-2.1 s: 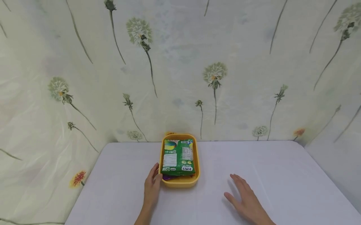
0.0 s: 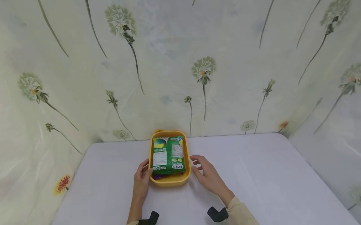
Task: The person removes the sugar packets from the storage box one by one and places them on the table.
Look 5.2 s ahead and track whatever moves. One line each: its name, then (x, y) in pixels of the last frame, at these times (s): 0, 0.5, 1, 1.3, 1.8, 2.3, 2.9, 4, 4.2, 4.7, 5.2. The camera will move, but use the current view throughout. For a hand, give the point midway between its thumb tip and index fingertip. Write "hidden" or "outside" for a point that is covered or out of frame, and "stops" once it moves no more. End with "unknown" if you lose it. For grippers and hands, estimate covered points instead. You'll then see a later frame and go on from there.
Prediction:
right hand: (197, 161) (193, 160) (189, 159) (186, 157) (181, 153) (180, 154) (180, 153) (182, 151) (183, 150) (184, 149) (187, 149)

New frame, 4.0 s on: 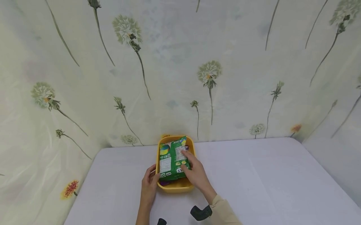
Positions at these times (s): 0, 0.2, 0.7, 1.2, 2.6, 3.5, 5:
green Fox's candy packet: (175, 159) (176, 158) (177, 159) (179, 159) (187, 157) (193, 156) (200, 154)
right hand: (188, 156) (189, 154) (191, 154) (194, 154) (202, 152) (207, 151) (217, 149)

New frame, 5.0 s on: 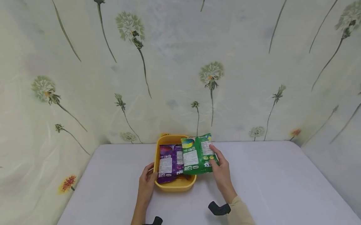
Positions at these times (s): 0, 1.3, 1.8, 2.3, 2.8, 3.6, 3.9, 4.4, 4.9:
green Fox's candy packet: (199, 154) (210, 155) (210, 159) stops
right hand: (216, 151) (228, 151) (226, 154) (226, 156) (228, 158) (232, 157) (231, 156) (225, 154) (217, 155)

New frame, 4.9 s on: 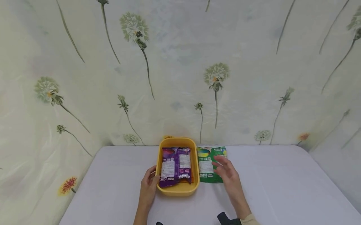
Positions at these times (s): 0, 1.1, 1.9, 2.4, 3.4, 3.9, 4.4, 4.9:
right hand: (222, 159) (207, 160) (196, 160) (193, 160) (188, 161) (191, 156) (190, 157) (187, 161)

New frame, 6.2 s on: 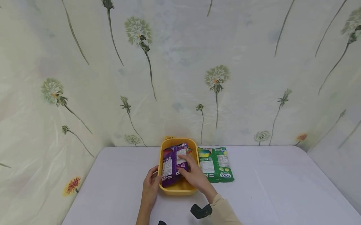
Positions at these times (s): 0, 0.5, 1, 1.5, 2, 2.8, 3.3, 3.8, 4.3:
purple Fox's candy packet: (175, 164) (176, 164) (177, 164) (178, 163) (180, 162) (183, 161) (189, 161) (192, 161) (195, 162)
right hand: (186, 160) (189, 158) (190, 157) (191, 156) (193, 155) (198, 154) (204, 154) (208, 154) (211, 154)

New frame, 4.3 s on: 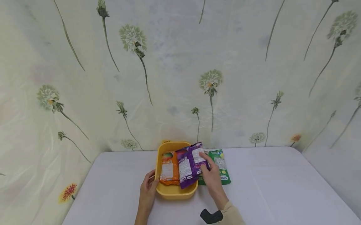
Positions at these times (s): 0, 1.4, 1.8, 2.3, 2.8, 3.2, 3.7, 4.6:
purple Fox's candy packet: (192, 164) (201, 161) (203, 161) (207, 163) (217, 165) (229, 167) (236, 165) (242, 164)
right hand: (207, 157) (216, 155) (220, 155) (224, 156) (235, 157) (247, 159) (253, 158) (258, 158)

